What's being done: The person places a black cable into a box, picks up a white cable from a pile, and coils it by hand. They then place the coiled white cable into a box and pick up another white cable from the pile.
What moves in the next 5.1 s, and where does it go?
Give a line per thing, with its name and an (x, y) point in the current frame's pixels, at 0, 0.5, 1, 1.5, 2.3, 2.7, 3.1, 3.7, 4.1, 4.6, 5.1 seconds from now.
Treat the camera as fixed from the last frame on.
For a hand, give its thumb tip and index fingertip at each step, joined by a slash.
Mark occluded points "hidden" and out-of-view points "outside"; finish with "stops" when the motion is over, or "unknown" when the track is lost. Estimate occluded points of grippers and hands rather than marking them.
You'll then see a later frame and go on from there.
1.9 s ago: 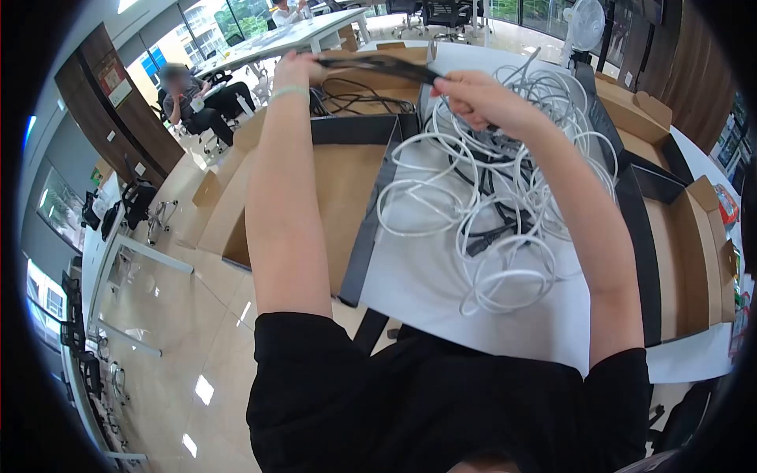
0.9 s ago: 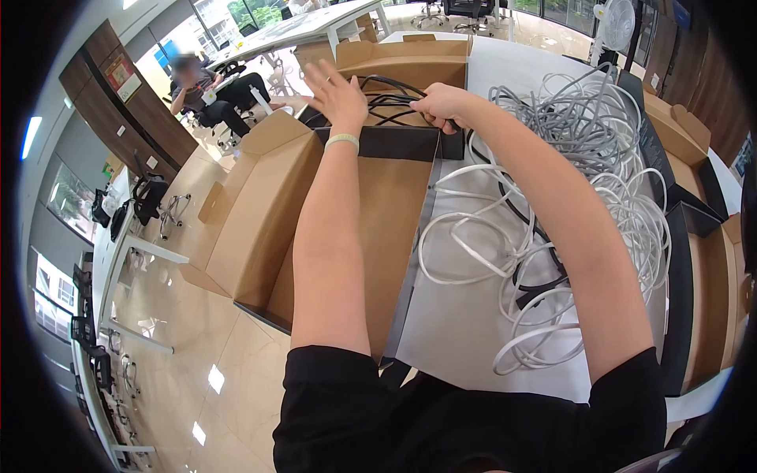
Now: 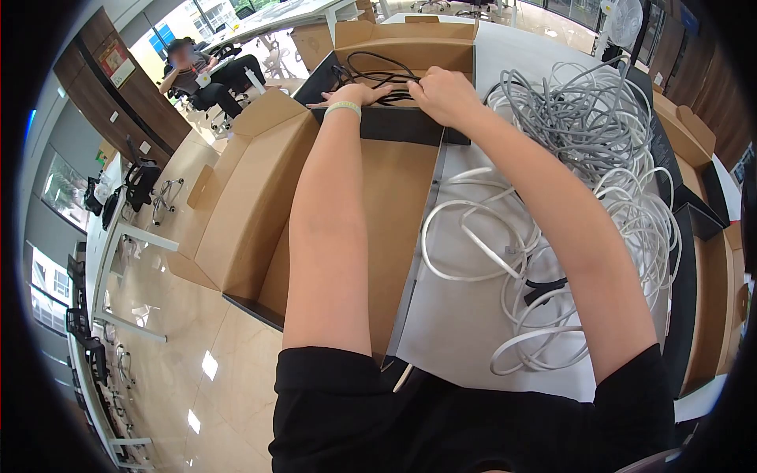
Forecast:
black cable: (384, 80) (386, 84) (395, 84) (410, 82) (412, 79) (412, 76) (418, 75) (411, 81) (415, 79) (407, 84) (424, 94)
left hand: (389, 88)/(358, 84) (393, 87)/(364, 91) (402, 78)/(372, 93) (407, 90)/(362, 66) (394, 86)/(376, 56) (373, 88)/(378, 69) (409, 83)/(392, 53) (394, 80)/(380, 58) (393, 86)/(372, 76) (400, 85)/(375, 73) (390, 65)/(377, 70)
right hand: (407, 90)/(429, 97) (432, 110)/(441, 96) (450, 103)/(448, 94) (452, 109)/(449, 105) (461, 108)/(426, 106) (464, 107)/(427, 105) (455, 110)/(429, 100) (440, 115)/(431, 97) (440, 109)/(439, 99) (490, 101)/(485, 80) (590, 447)/(594, 438)

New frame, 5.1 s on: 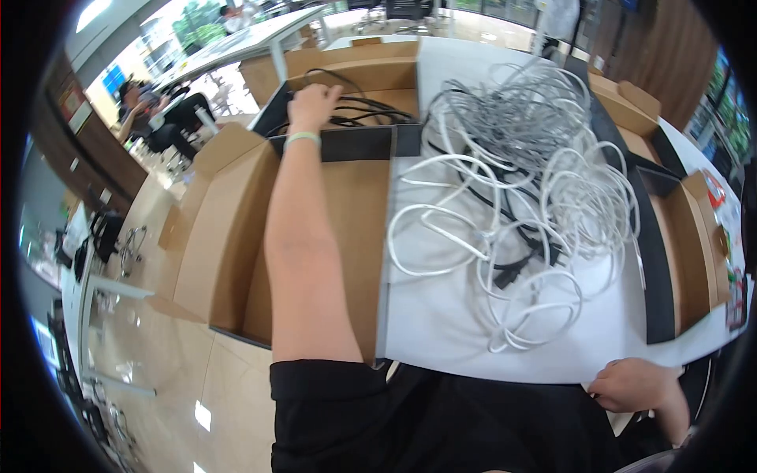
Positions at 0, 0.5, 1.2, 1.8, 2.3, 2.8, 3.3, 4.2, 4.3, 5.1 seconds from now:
white cable: (585, 199) (585, 199) (585, 199) (585, 199) (587, 204) (643, 214) (669, 236) (619, 200) (618, 199) (563, 135)
left hand: (338, 90)/(325, 96) (341, 36)/(332, 41) outside (636, 32)/(612, 22) (704, 76)/(671, 53) (679, 144)/(648, 118) (669, 123)/(635, 129) (583, 199)/(570, 185) (590, 183)/(582, 173) outside
right hand: (600, 402)/(601, 393) (571, 429)/(561, 420) (587, 409)/(587, 400) (610, 167)/(613, 141) (623, 189)/(615, 168) (707, 151)/(705, 131) (727, 190)/(725, 168) (724, 145)/(717, 127) (716, 144)/(706, 126) (619, 164)/(611, 126)

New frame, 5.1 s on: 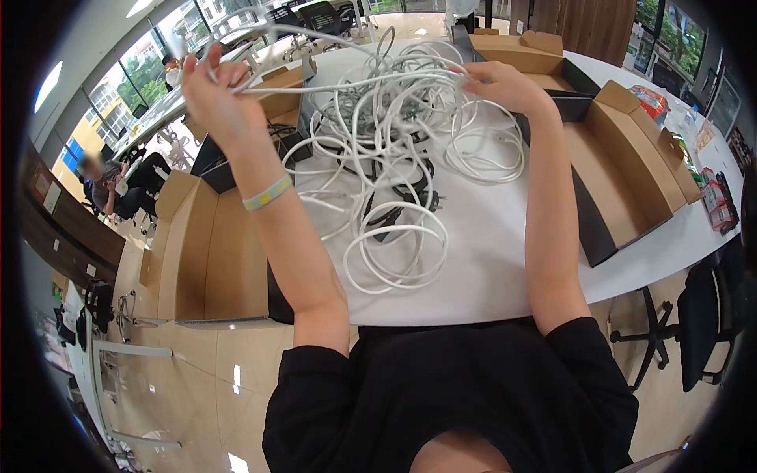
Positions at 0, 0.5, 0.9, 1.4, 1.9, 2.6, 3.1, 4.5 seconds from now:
white cable: (384, 95) (391, 111) (388, 90) (392, 75) (459, 90) (491, 99) (403, 91) (421, 116)
left hand: (206, 59)/(198, 51) (249, 28)/(250, 13) (248, 28)/(251, 15) (304, 24)/outside (386, 44)/(391, 33) (436, 96)/(434, 108) (338, 36)/(350, 45) (299, 37)/(334, 68)
right hand: (469, 96)/(450, 68) (470, 84)/(457, 64) (493, 35)/(477, 11) (408, 90)/(400, 53) (499, 8)/(473, 15) (552, 21)/(525, 6) (506, 101)/(500, 72) (438, 93)/(429, 87)

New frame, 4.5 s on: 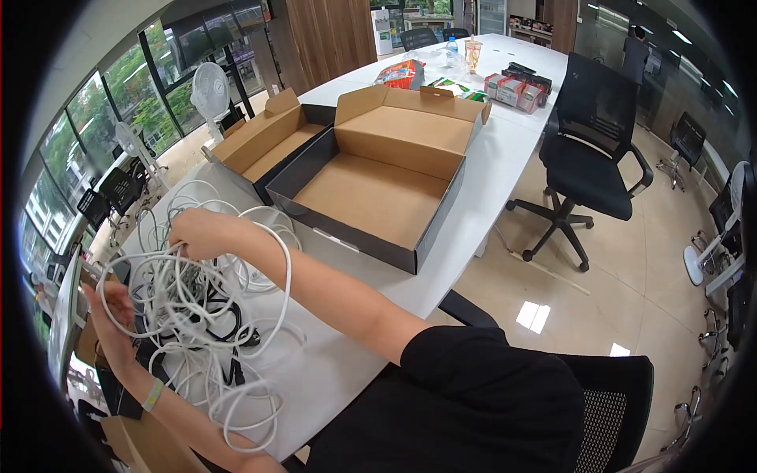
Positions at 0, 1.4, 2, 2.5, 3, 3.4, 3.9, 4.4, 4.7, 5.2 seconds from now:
white cable: (189, 284) (184, 295) (171, 310) (210, 279) (212, 313) (175, 338) (130, 323) (131, 321) (140, 298) (168, 282)
left hand: (85, 288)/(117, 294) (56, 320)/(62, 293) (58, 314)/(76, 281) (64, 312)/(98, 295) (107, 254)/(152, 248) (86, 272)/(100, 284) unknown
right hand: (187, 256)/(181, 254) (226, 241)/(207, 238) (180, 290)/(163, 280) (202, 181)/(215, 195) (147, 307)/(135, 286) (160, 305)/(134, 274) (194, 241)/(194, 227) (204, 176)/(211, 183) (238, 112)/(228, 122) (205, 130)/(196, 154)

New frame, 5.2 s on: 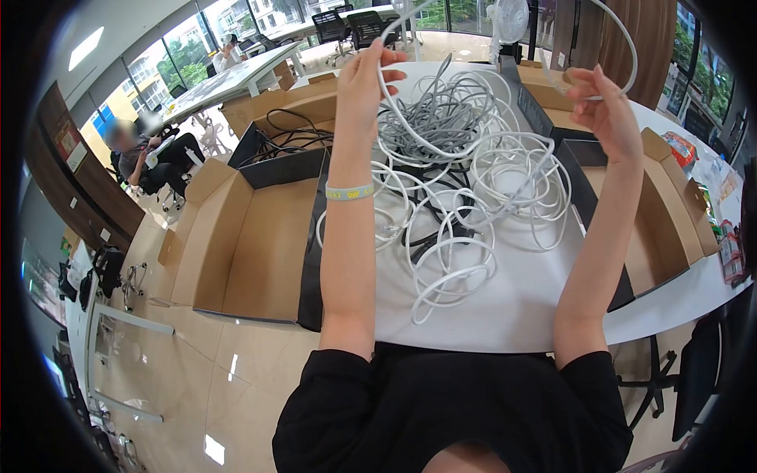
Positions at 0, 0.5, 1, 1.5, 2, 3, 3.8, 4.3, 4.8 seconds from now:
white cable: (473, 130) (528, 137) (480, 120) (473, 101) (459, 99) (489, 86) (557, 119) (481, 72) (495, 111)
left hand: (380, 42)/(393, 57) (504, 100)/(504, 108) (440, 53)/(457, 62) (386, 44)/(392, 72) (372, 43)/(364, 73) (485, 69)/(513, 92) (554, 139)/(543, 133) (433, 38)/(456, 64) (487, 79)/(478, 117)
right hand: (607, 69)/(574, 71) (524, 69)/(469, 87) (495, 100)/(454, 103) (570, 61)/(552, 70) (549, 59)/(536, 55) (506, 91)/(499, 77) (611, 62)/(601, 53) (538, 71)/(537, 67) (516, 87)/(506, 82)

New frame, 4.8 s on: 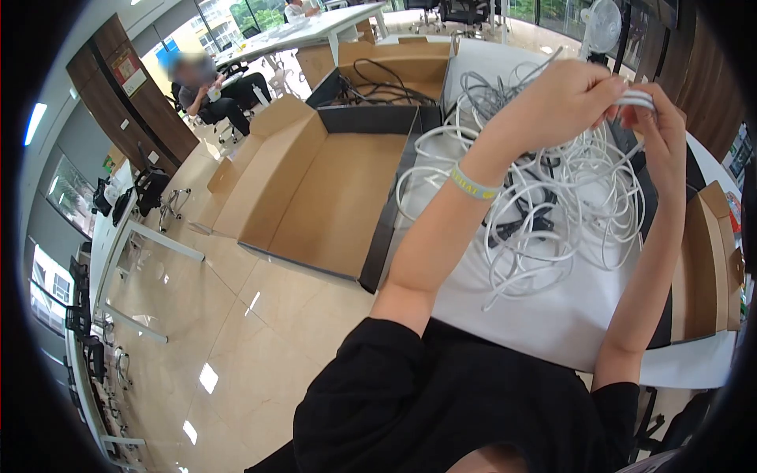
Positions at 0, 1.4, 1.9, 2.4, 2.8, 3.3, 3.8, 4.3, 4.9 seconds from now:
white cable: (615, 118) (581, 95) (605, 112) (636, 116) (627, 114) (633, 116) (599, 81) (627, 112) (633, 307)
left hand: (622, 85)/(602, 119) (566, 41)/(547, 39) (590, 62)/(595, 75) (634, 154)/(598, 161) (593, 104)/(581, 115) (623, 140)/(628, 123) (577, 51)/(585, 76) (606, 58)/(596, 95) (617, 380)/(615, 375)
right hand: (635, 102)/(625, 93) (638, 85)/(632, 108) (659, 89)/(654, 118) (700, 109)/(677, 136) (691, 100)/(674, 134) (695, 104)/(677, 137) (632, 99)/(608, 94) (677, 94)/(643, 91) (472, 200)/(452, 213)

